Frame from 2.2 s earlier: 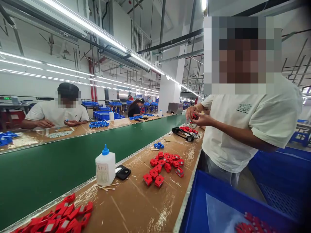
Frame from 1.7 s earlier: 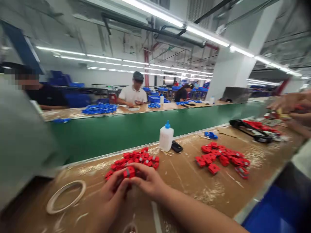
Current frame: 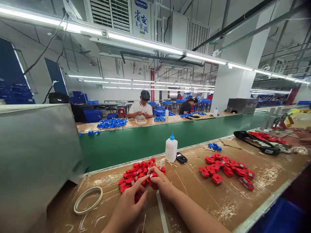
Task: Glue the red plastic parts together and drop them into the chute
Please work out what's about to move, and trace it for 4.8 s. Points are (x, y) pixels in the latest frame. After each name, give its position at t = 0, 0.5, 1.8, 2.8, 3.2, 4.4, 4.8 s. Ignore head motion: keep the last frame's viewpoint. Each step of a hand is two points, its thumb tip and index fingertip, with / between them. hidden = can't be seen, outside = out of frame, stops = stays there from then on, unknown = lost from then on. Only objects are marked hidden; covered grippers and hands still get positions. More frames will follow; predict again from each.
red plastic part with grey stripe: (152, 178) (158, 178) (142, 186) (148, 192) stops
cotton swab glue applicator: (144, 223) hidden (142, 229) (150, 186) (150, 188) (148, 187) (147, 187)
left hand: (149, 188)/(150, 175) (153, 189)/(155, 177) (149, 188)/(146, 179) (152, 199)/(152, 182) stops
right hand: (152, 180)/(150, 175) (157, 166)/(154, 174) (146, 223)/(158, 215) (153, 181)/(161, 186) (153, 183)/(162, 187) (153, 180)/(161, 186) (152, 181)/(161, 186)

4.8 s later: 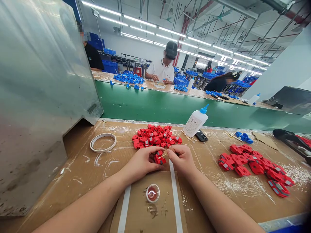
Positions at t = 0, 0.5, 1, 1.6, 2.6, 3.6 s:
red plastic part with grey stripe: (160, 158) (152, 143) (154, 144) (155, 148) stops
cotton swab glue applicator: (163, 155) (156, 190) stops
small red plastic piece: hidden hidden (172, 141) (160, 148) hidden hidden
left hand: (164, 168)/(166, 151) (159, 148)/(153, 135) (159, 149)/(154, 135) (158, 154)/(160, 139) (156, 143)/(158, 138) (158, 148)/(158, 141)
right hand: (169, 151)/(178, 160) (158, 174)/(169, 174) (169, 144)/(168, 143) (161, 150)/(160, 147) (164, 145)/(160, 146) (161, 153)/(162, 152)

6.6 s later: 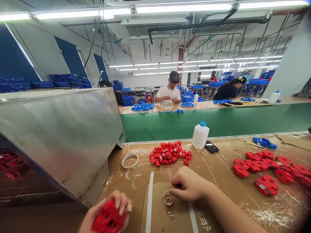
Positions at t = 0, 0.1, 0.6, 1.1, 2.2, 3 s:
red plastic part with grey stripe: (116, 198) (134, 190) (162, 162) (167, 171) (168, 171) (163, 166)
cotton swab glue applicator: (171, 197) (171, 196) (171, 197) (173, 167) (170, 168) (174, 183)
right hand: (173, 194)/(183, 190) (174, 195)/(183, 192) (175, 193)/(183, 192) (178, 161)/(186, 170) (174, 165)/(180, 173) (177, 175)/(187, 179)

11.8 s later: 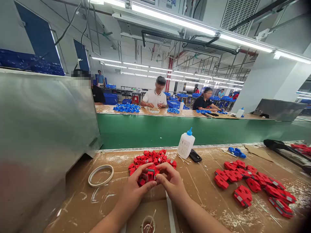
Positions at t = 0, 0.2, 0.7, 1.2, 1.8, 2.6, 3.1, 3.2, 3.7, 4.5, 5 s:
red plastic part with grey stripe: (151, 174) (150, 174) (151, 175) (152, 175) (152, 171) (155, 174) (155, 176) (155, 175) (154, 186) (200, 177) (206, 169)
left hand: (156, 179)/(151, 165) (156, 182)/(151, 167) (155, 182)/(151, 166) (154, 183)/(150, 165) (154, 178)/(149, 164) (154, 182)/(154, 172) (153, 182)/(155, 172) (153, 182)/(154, 172) (153, 182)/(154, 187) (147, 175)/(144, 163) (148, 170)/(150, 169)
right hand: (157, 176)/(155, 169) (154, 179)/(154, 173) (154, 179)/(155, 174) (154, 180)/(154, 175) (156, 175)/(155, 177) (157, 183)/(152, 167) (156, 182)/(151, 168) (156, 184)/(152, 168) (150, 202)/(148, 175) (195, 180)/(196, 171) (148, 203)/(163, 201)

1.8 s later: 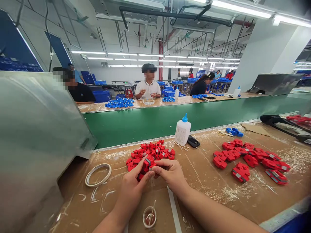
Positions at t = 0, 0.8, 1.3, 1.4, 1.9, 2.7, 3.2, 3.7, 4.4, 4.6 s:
red plastic part with grey stripe: (148, 164) (151, 166) (151, 168) (152, 168) (151, 178) (199, 162) (204, 153) stops
red plastic part with grey stripe: hidden hidden hidden hidden hidden (139, 168) (142, 171) (146, 174) (147, 176) (148, 178)
cotton swab glue applicator: (153, 210) (153, 210) (153, 210) (153, 210) (153, 210) (153, 210) (153, 211) (150, 211) (156, 196) (155, 173)
left hand: (151, 170)/(146, 157) (151, 174)/(151, 164) (151, 175)/(152, 164) (150, 175)/(152, 164) (150, 174)/(153, 179) (143, 169)/(140, 157) (144, 163)/(147, 161) (156, 177)/(150, 170) (155, 179)/(150, 175) (155, 183)/(152, 178)
right hand: (152, 167)/(152, 169) (153, 175)/(147, 160) (153, 174)/(147, 161) (153, 176)/(147, 161) (148, 194)/(144, 168) (194, 165)/(195, 156) (148, 194)/(163, 190) (152, 206)/(164, 201) (157, 183)/(169, 186) (159, 166)/(168, 174)

